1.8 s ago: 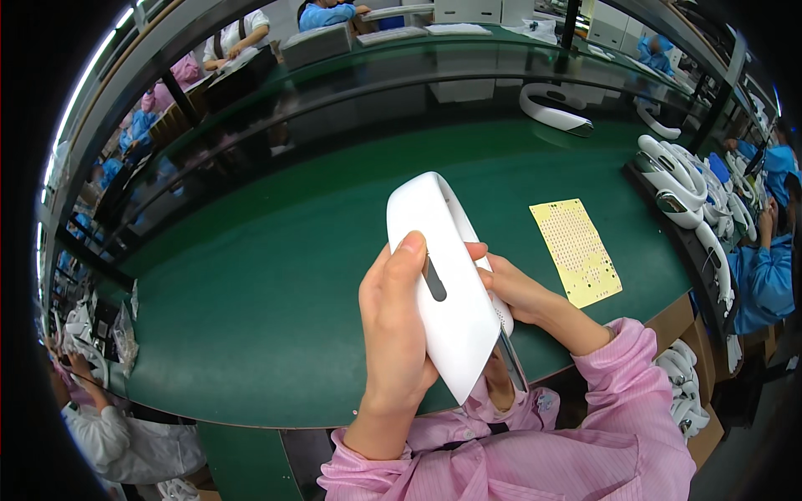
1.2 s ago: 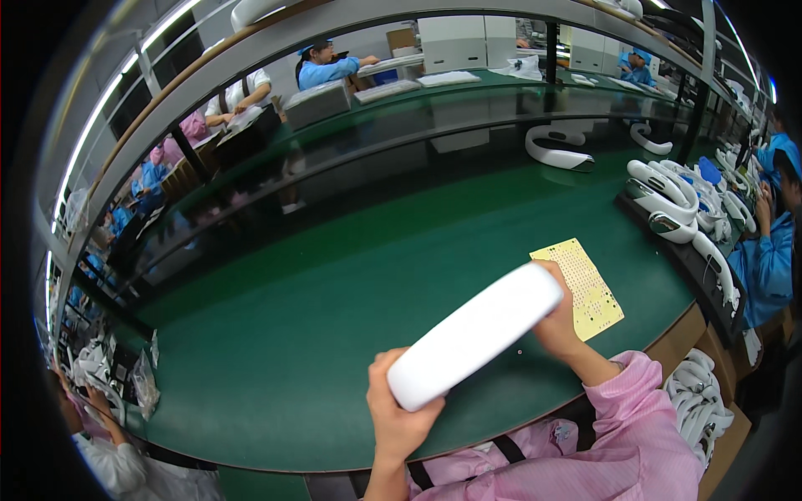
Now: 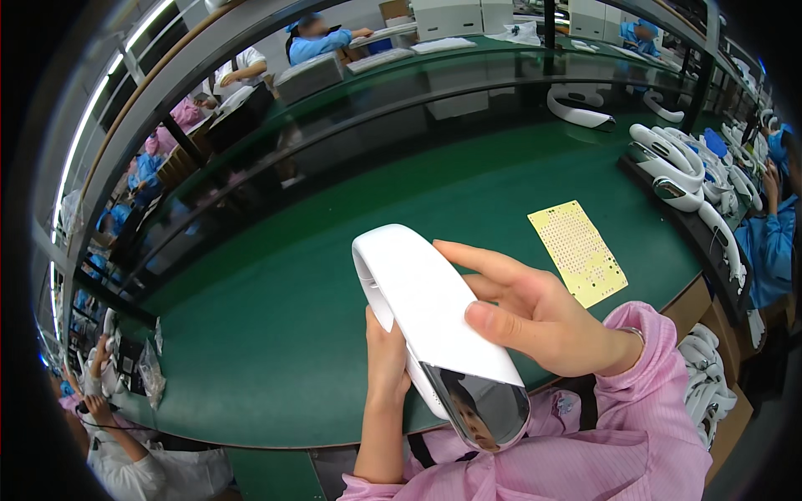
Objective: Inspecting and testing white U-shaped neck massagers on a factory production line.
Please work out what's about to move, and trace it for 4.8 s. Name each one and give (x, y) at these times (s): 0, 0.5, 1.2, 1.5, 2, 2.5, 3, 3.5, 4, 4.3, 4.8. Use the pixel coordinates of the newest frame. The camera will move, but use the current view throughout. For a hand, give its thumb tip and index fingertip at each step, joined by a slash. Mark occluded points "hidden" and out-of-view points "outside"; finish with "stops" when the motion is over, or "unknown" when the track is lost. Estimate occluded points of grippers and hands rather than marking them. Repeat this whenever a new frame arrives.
white U-shaped neck massager: (426, 313) (456, 295) (441, 390) (438, 390) (445, 232) (437, 233) (432, 246) (401, 208) (385, 200) (363, 169) (388, 132)
left hand: (403, 301)/(399, 293) (385, 377)/(382, 335) (306, 328)/(364, 322) (318, 317)/(368, 324) (355, 337)/(391, 305) (378, 362)/(365, 307) (337, 319)/(384, 302) (369, 288)/(373, 269) (359, 265)/(362, 254) (328, 248)/(355, 241) (386, 273)/(392, 272)
right hand: (473, 313)/(434, 256) (516, 312)/(516, 275) (521, 246)/(479, 282) (513, 247)/(478, 280) (498, 290)/(493, 251) (503, 295)/(487, 265) (492, 287)/(476, 262) (437, 377)/(416, 335) (425, 350)/(414, 320) (401, 273)/(391, 249) (362, 193)/(330, 192)

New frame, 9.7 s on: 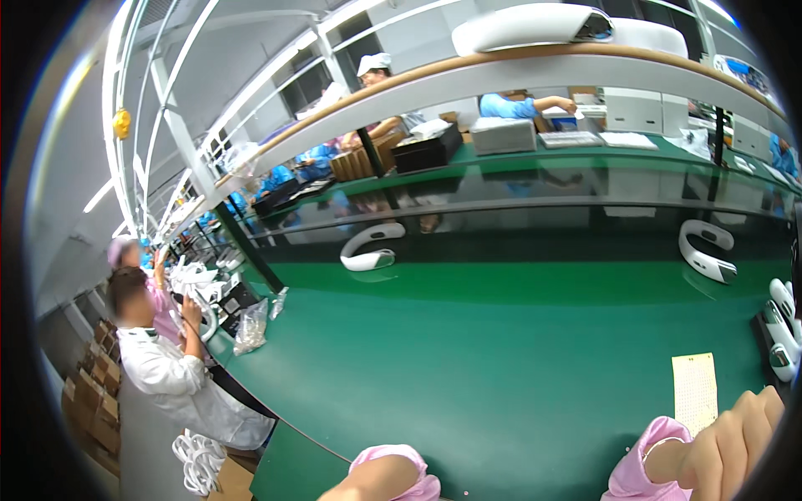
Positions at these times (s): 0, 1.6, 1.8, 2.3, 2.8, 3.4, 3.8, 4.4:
white U-shaped neck massager: (351, 249) (396, 256) (478, 238) (622, 334) (583, 374) (587, 380) (629, 388) (635, 397)

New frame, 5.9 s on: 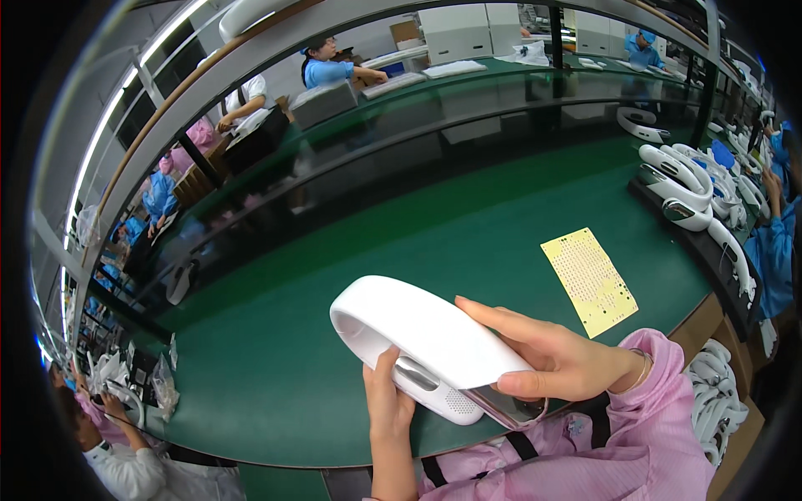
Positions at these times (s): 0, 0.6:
white U-shaped neck massager: (414, 332) (377, 304)
left hand: (394, 346)/(388, 330) (366, 368)/(346, 299)
right hand: (500, 385)/(464, 300) (513, 313)/(494, 292)

